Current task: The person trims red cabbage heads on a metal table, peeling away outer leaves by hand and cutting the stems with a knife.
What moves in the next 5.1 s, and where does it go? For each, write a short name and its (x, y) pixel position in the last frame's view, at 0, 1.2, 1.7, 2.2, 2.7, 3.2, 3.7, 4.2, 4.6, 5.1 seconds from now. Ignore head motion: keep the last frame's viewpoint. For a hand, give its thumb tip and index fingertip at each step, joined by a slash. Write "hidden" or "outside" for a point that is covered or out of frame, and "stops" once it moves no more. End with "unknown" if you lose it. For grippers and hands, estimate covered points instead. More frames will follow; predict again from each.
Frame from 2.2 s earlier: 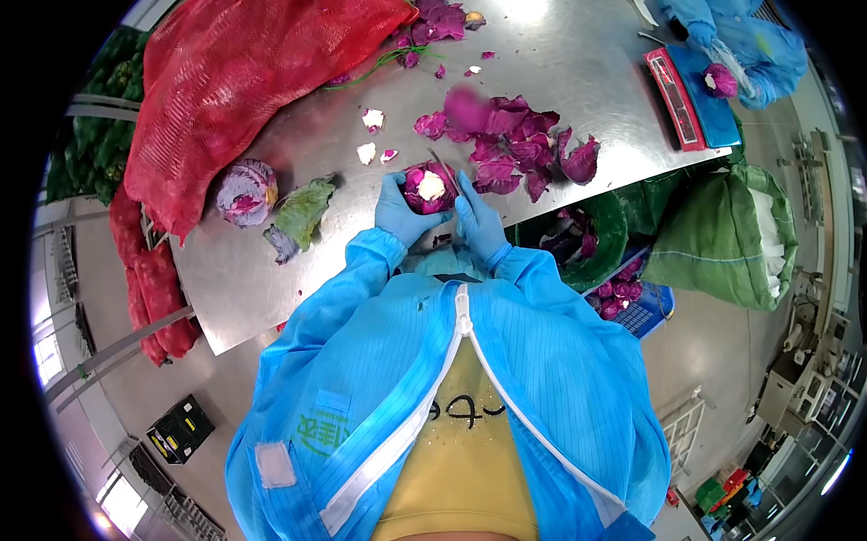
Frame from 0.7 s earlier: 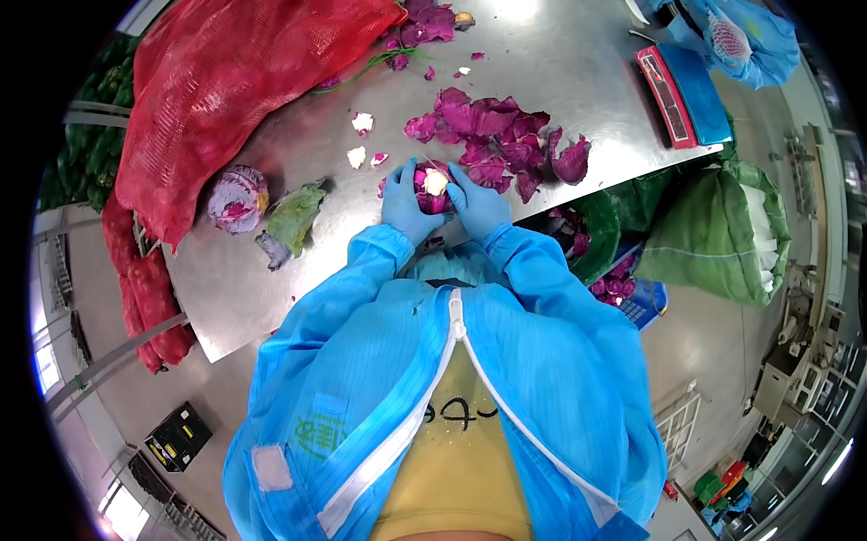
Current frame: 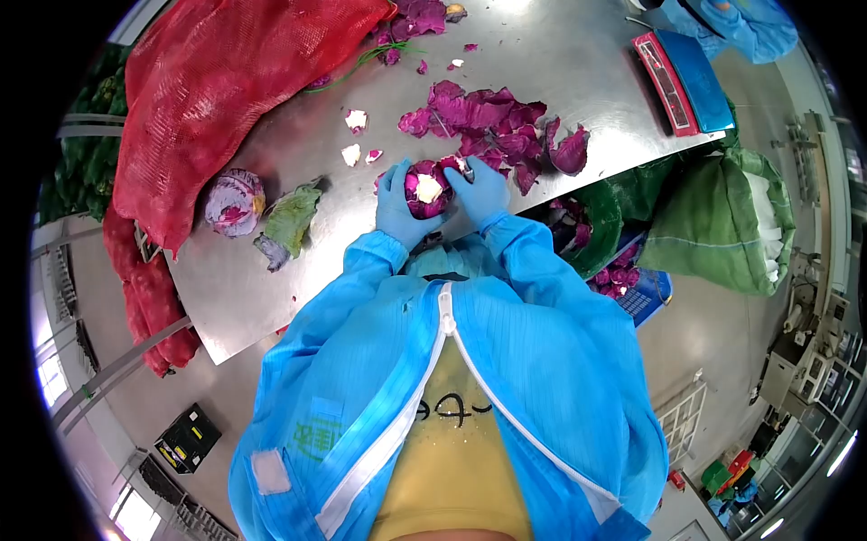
peeled red cabbage head: (427, 189) (411, 200) (412, 198) (416, 196) (410, 202) (407, 192) (402, 188) (392, 184) (398, 184) (403, 190)
small knife: (462, 166) (449, 172) (441, 161) (444, 165) (466, 159) (489, 183) (450, 175) (447, 186) (454, 175) (442, 160)
left hand: (446, 217)/(403, 162) (431, 236)/(391, 179) (427, 234)/(393, 174) (431, 229)/(396, 171) (429, 234)/(391, 178) (433, 216)/(382, 170) (424, 210)/(378, 169) (404, 195)/(375, 174) (405, 193)/(384, 173) (419, 207)/(385, 175)
right hand: (446, 172)/(460, 166) (435, 183)/(443, 179) (428, 178)/(432, 175) (432, 175)/(440, 173) (452, 177)/(457, 175) (476, 192)/(483, 190) (429, 186)/(435, 144) (429, 195)/(436, 183) (421, 189)/(442, 167) (423, 193)/(438, 176)

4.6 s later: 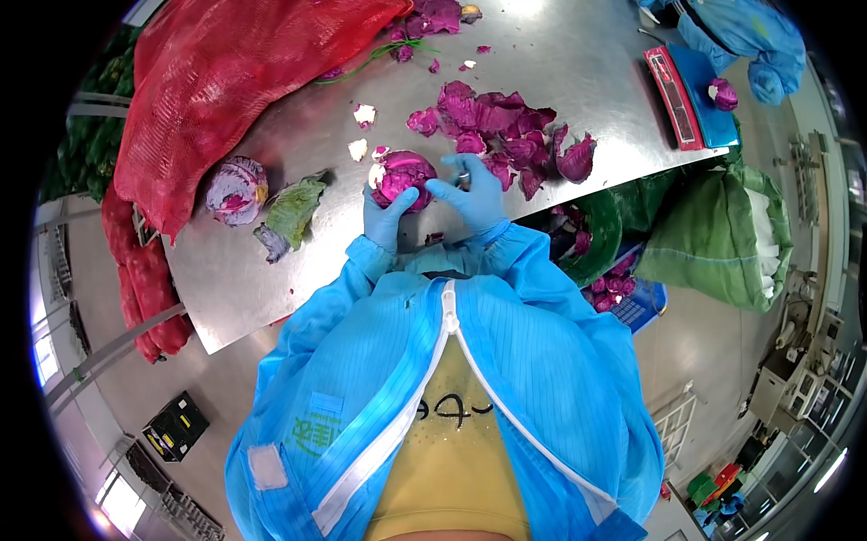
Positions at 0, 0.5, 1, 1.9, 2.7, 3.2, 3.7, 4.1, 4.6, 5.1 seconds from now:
peeled red cabbage head: (404, 181) (408, 188) (407, 187) (406, 187) (405, 184) (425, 182) (417, 184) (419, 185) (403, 179) (391, 175)
small knife: (462, 176) (450, 160) (442, 194) (480, 171) (486, 161) (473, 172) (466, 163) (451, 168) (472, 161) (486, 162)
left hand: (411, 191)/(390, 170) (424, 206)/(391, 171) (413, 191)/(388, 175) (403, 182)/(398, 172) (399, 177)/(396, 171) (437, 207)/(397, 168) (435, 202)/(398, 170) (436, 206)/(399, 168) (387, 180)/(396, 169) (359, 174)/(403, 157)
right hand: (428, 188)/(450, 167) (430, 192)/(445, 176) (449, 200)/(454, 189) (462, 174)/(470, 171) (469, 168)/(479, 159) (451, 174)/(450, 163) (447, 180)/(446, 167) (448, 190)/(448, 174) (455, 185)/(457, 177) (477, 171)/(484, 167)

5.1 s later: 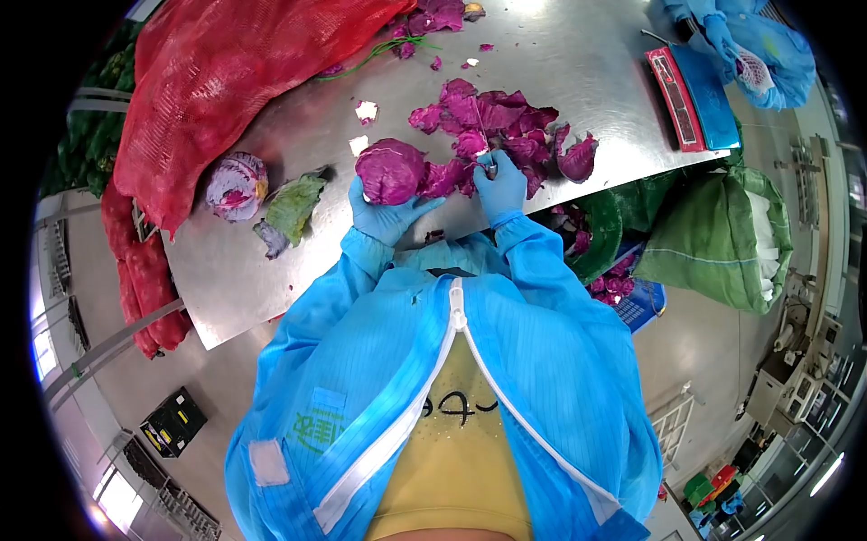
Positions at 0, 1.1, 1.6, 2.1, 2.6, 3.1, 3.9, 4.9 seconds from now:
peeled red cabbage head: (392, 172) (406, 191) (410, 192) (416, 193) (417, 194) (424, 203) (434, 205) (425, 213)
small knife: (488, 160) (448, 183) (452, 176) (465, 166) (445, 182) (460, 181) (458, 156) (493, 146)
left hand: (360, 171)/(404, 154) (382, 183)/(410, 174) (393, 186)/(412, 177) (413, 191)/(408, 172) (424, 197)/(404, 174) (434, 214)/(414, 174) (444, 225)/(425, 182) (432, 242)/(418, 186)
right hand: (478, 169)/(485, 165) (435, 193)/(438, 176) (441, 197)/(445, 181) (439, 187)/(452, 166) (447, 189)/(444, 174) (451, 192)/(450, 172) (465, 167)/(466, 155) (473, 148)/(486, 120)

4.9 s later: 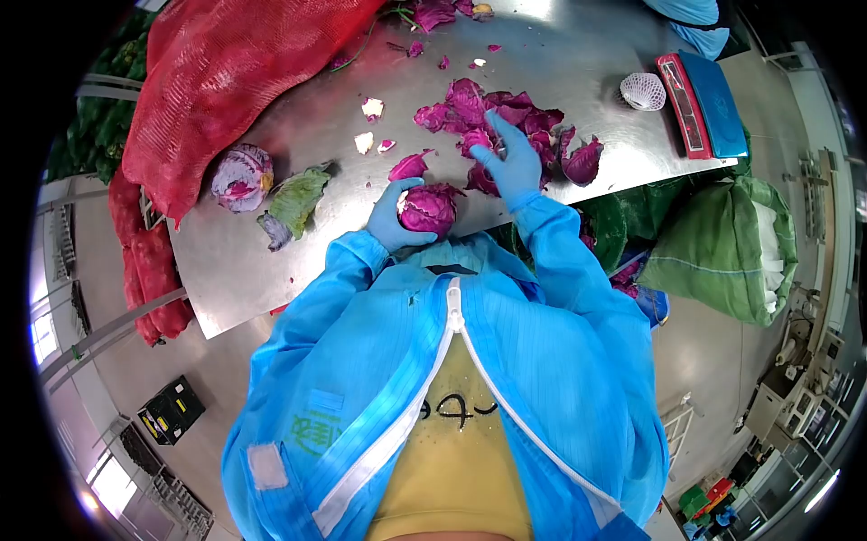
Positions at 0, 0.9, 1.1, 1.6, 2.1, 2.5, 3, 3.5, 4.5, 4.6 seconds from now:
peeled red cabbage head: (427, 211) (428, 202) (428, 198) (436, 196) (427, 195) (419, 199) (403, 185) (424, 202) (414, 192) (415, 193)
small knife: (496, 146) (468, 180) (464, 174) (474, 177) (481, 169) (460, 177) (462, 164) (463, 187) (426, 187) (428, 188)
left hand: (432, 240)/(420, 184) (438, 235)/(419, 176) (439, 225)/(418, 170) (444, 230)/(425, 171) (435, 225)/(413, 168) (426, 229)/(405, 173) (366, 185)/(406, 169) (430, 232)/(405, 156) (431, 221)/(389, 167) (432, 221)/(390, 166)
right hand: (476, 147)/(490, 120) (453, 190)/(459, 173) (447, 193)/(452, 180) (448, 186)/(452, 186) (458, 173)/(473, 157) (442, 186)/(452, 178) (439, 179)/(442, 143) (453, 168)/(448, 200) (430, 201)/(436, 171) (431, 200)/(436, 172)

